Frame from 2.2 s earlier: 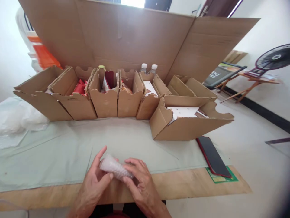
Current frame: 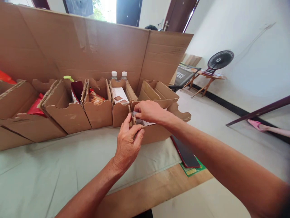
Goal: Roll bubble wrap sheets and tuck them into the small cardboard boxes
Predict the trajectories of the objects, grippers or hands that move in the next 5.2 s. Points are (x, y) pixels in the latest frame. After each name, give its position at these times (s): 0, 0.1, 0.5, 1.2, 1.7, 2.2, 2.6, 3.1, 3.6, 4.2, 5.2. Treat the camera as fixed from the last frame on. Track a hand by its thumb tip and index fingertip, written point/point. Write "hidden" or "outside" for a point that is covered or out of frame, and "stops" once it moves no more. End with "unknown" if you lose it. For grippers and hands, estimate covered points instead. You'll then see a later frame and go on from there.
bubble wrap sheet: (137, 117) (137, 117) (139, 119) (76, 154) (77, 154) (98, 150) (139, 130) (148, 117) (153, 111) (149, 106) hidden
small cardboard box with white carton: (158, 127) (158, 129) (158, 124) (107, 155) (113, 159) (130, 156) (170, 151) (174, 144) (172, 137) (160, 127) (146, 102)
left hand: (141, 130)/(144, 128) (141, 130)/(144, 128) (136, 140)/(130, 120) (84, 178)/(80, 165) (80, 186)/(74, 159) (98, 179)/(93, 159) (138, 154)/(138, 138) (143, 134)/(140, 124) (138, 137)/(133, 125) (137, 143)/(137, 129) (137, 144)/(141, 134)
right hand: (138, 115)/(136, 116) (137, 115)/(136, 115) (175, 108)/(171, 107) (136, 163)/(139, 150) (132, 177)/(142, 161) (149, 178)/(156, 165) (178, 172)/(189, 162) (177, 171)/(191, 151) (176, 159)/(204, 141) (157, 148)/(188, 136) (139, 124)/(145, 113)

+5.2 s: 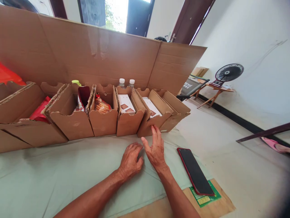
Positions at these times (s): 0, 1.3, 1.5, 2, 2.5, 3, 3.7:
small cardboard box with white carton: (129, 112) (129, 112) (130, 111) (153, 169) (154, 168) (136, 136) (138, 130)
left hand: (140, 159)/(145, 147) (140, 158)/(146, 154) (138, 155)/(145, 152) (102, 198)/(109, 193) (111, 193)/(111, 167) (108, 170)/(105, 151) (107, 167)/(101, 147)
right hand: (144, 136)/(151, 125) (137, 130)/(139, 115) (131, 120)/(128, 117) (185, 216)/(174, 204) (174, 204)/(173, 184) (149, 154)/(148, 151) (170, 150)/(166, 139)

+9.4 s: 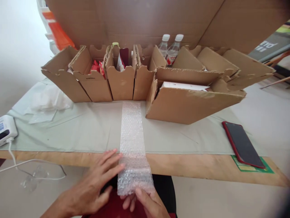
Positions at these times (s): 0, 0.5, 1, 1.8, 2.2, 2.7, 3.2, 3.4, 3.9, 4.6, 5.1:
bubble wrap sheet: (133, 148) (131, 130) (131, 128) (129, 128) (130, 132) (128, 137) (129, 141) (129, 140) (135, 139) (150, 160) (161, 160)
left hand: (107, 177)/(127, 165) (122, 149)/(123, 134) (122, 156)/(128, 147) (121, 148)/(124, 139) (120, 142)/(123, 135) (120, 146)/(123, 136) (121, 146)/(125, 137) (123, 138)/(125, 130) (129, 149)/(133, 139) (145, 161)/(147, 159) (160, 151)/(157, 135)
right hand: (136, 186)/(123, 193) (147, 170)/(140, 162) (141, 157)/(135, 152) (140, 152)/(134, 147) (141, 151)/(138, 144) (141, 151)/(137, 142) (138, 147)/(134, 140) (137, 147)/(134, 139) (140, 146)/(138, 141) (161, 163)/(154, 151) (174, 178)/(170, 158)

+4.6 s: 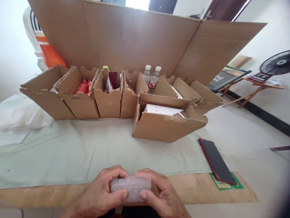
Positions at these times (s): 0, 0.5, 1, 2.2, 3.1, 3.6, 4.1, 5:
small cardboard box with white carton: (166, 120) (166, 120) (166, 120) (164, 121) (166, 119) (174, 127) (159, 132) (177, 126)
bubble wrap sheet: (131, 189) (142, 188) hidden (144, 107) (144, 110) (144, 113) (124, 119) (160, 103)
left hand: (127, 191)/(129, 187) (140, 178)/(140, 157) (137, 131)/(138, 117) (141, 124)/(146, 122) (143, 130)/(134, 109) (147, 139)/(141, 118) (129, 144)/(121, 128) (153, 139)/(149, 126)
right hand: (142, 191)/(135, 177) (154, 210)/(149, 186) unknown

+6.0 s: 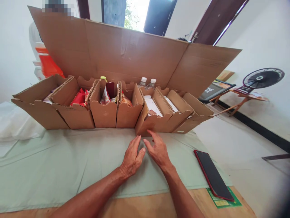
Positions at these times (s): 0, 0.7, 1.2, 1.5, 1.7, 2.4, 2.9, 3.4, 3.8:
small cardboard box with snack bag: (130, 106) (128, 106) (150, 166) (149, 166) (146, 158) (146, 139) (154, 142) (163, 145) (163, 141)
left hand: (143, 149)/(141, 137) (142, 148)/(142, 137) (71, 185)/(69, 172) (99, 180)/(91, 158) (115, 159)/(114, 143) (113, 159)/(110, 149) unknown
right hand: (146, 140)/(145, 132) (130, 112)/(128, 109) (181, 208)/(172, 190) (206, 217)/(216, 188) unknown

